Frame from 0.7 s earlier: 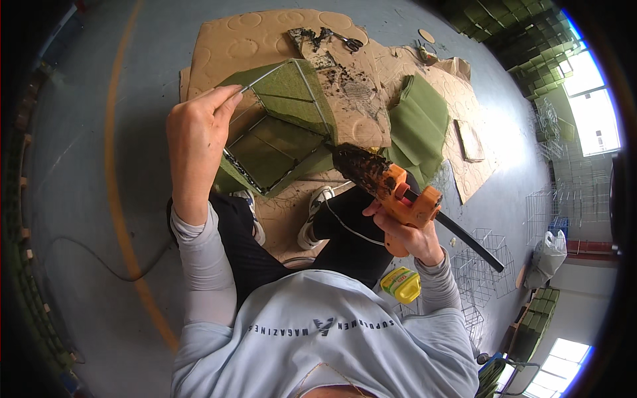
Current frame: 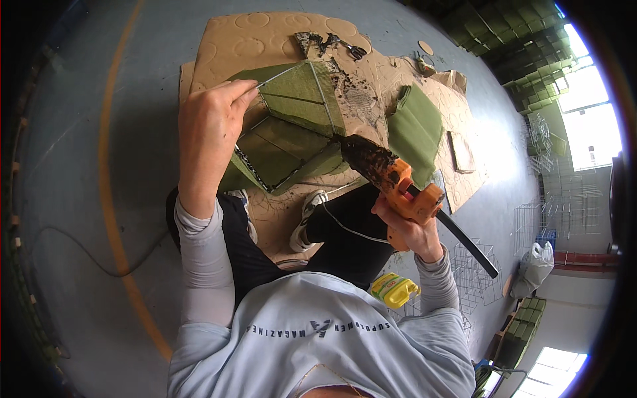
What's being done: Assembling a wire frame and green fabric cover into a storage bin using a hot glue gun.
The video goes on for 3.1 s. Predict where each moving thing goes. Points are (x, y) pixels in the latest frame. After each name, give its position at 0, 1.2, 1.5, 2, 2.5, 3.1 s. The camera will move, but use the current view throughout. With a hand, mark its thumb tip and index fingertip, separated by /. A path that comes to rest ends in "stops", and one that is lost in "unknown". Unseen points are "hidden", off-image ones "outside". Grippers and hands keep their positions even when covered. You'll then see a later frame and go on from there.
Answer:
orange hot glue gun: (396, 183) (399, 160) (402, 154) (400, 148) (395, 155) (399, 164)
right hand: (376, 218)/(376, 202) (386, 202)/(374, 181) (387, 198)/(372, 177) (383, 195)/(372, 172) (379, 197)/(383, 182) (387, 209)/(377, 187)

